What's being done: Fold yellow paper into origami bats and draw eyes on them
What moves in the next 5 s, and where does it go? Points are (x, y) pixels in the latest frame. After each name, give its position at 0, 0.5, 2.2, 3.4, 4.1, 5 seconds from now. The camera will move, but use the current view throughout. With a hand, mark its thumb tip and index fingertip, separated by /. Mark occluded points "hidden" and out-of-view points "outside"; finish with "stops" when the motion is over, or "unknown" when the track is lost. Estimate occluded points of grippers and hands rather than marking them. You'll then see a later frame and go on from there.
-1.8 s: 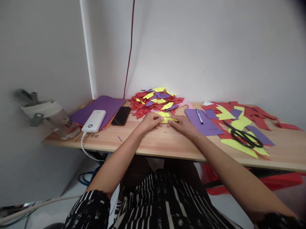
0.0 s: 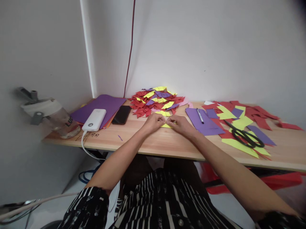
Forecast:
folded yellow paper: (166, 125) (166, 124) (165, 124) (159, 125) stops
left hand: (164, 123)/(165, 124) (164, 122)/(164, 123) (163, 129)/(166, 129) (163, 133)/(166, 126) stops
right hand: (168, 123)/(168, 126) (169, 122)/(167, 125) (166, 128)/(169, 126) (165, 132)/(165, 126) (164, 130)/(164, 126) (164, 129)/(165, 126)

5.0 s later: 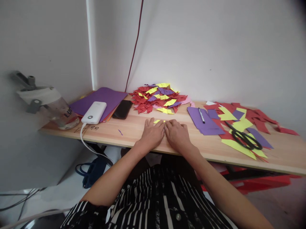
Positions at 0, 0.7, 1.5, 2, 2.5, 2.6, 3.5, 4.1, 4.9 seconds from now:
folded yellow paper: (160, 122) (163, 122) (163, 123) (164, 122) (163, 123) (163, 123) (166, 123) stops
right hand: (165, 126)/(166, 123) (165, 127)/(163, 122) (166, 127)/(167, 123) (166, 128)/(169, 125) (168, 130)/(169, 124) (169, 130)/(170, 125) (175, 133)/(177, 128) (174, 135)/(178, 126) (168, 133)/(170, 125)

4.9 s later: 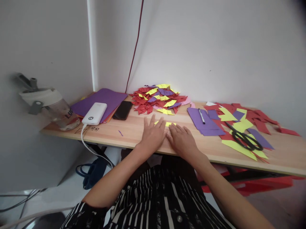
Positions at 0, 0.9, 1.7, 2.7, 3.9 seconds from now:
left hand: (166, 131)/(166, 122) (157, 131)/(156, 124) (161, 133)/(160, 125) (166, 132)/(166, 124) (162, 120)/(160, 122)
right hand: (168, 134)/(170, 126) (168, 134)/(169, 126) (168, 134)/(169, 126) (165, 131)/(165, 123) (172, 122)/(172, 122)

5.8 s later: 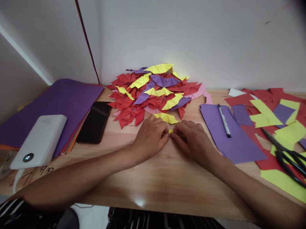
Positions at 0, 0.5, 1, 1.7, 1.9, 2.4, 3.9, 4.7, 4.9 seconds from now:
right hand: (174, 134)/(177, 137) (177, 134)/(176, 134) (177, 134)/(176, 135) (176, 134)/(177, 137) (175, 133)/(179, 136) (178, 134)/(180, 136) (181, 149)/(173, 140) (179, 146)/(175, 137) (177, 149)/(170, 138)

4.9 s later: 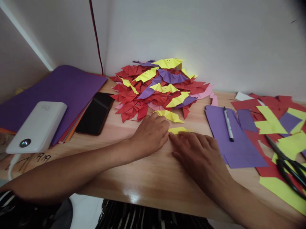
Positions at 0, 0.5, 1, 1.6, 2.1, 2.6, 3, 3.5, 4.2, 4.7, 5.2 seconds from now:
right hand: (178, 148)/(172, 136) (178, 147)/(173, 135) (176, 149)/(174, 136) (175, 150)/(172, 136) (177, 150)/(173, 136) (183, 137)/(177, 132) (180, 135)/(180, 137) (179, 135)/(179, 138) (179, 133)/(183, 137) (179, 133)/(184, 137) (183, 134)/(184, 137)

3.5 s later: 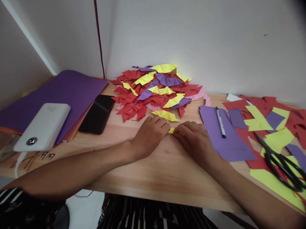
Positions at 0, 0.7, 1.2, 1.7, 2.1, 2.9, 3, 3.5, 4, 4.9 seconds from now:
folded yellow paper: (172, 130) (170, 130) (167, 130) (170, 132) (170, 136) (168, 137) (168, 137) (170, 134) (168, 134) (171, 134)
left hand: (166, 131)/(165, 133) (163, 129)/(161, 130) (161, 129)/(158, 129) (163, 126)/(163, 130) (165, 132)/(165, 134) (164, 132)/(165, 135) (163, 133)/(165, 133) (164, 134)/(165, 132) (163, 135)/(165, 134) (159, 137)/(162, 139)
right hand: (175, 133)/(176, 136) (175, 131)/(180, 135) (175, 131)/(180, 135) (179, 131)/(181, 134) (175, 133)/(177, 136) (175, 134)/(174, 137) (175, 134)/(174, 137) (179, 134)/(173, 128) (174, 140)/(169, 136) (180, 136)/(174, 131)

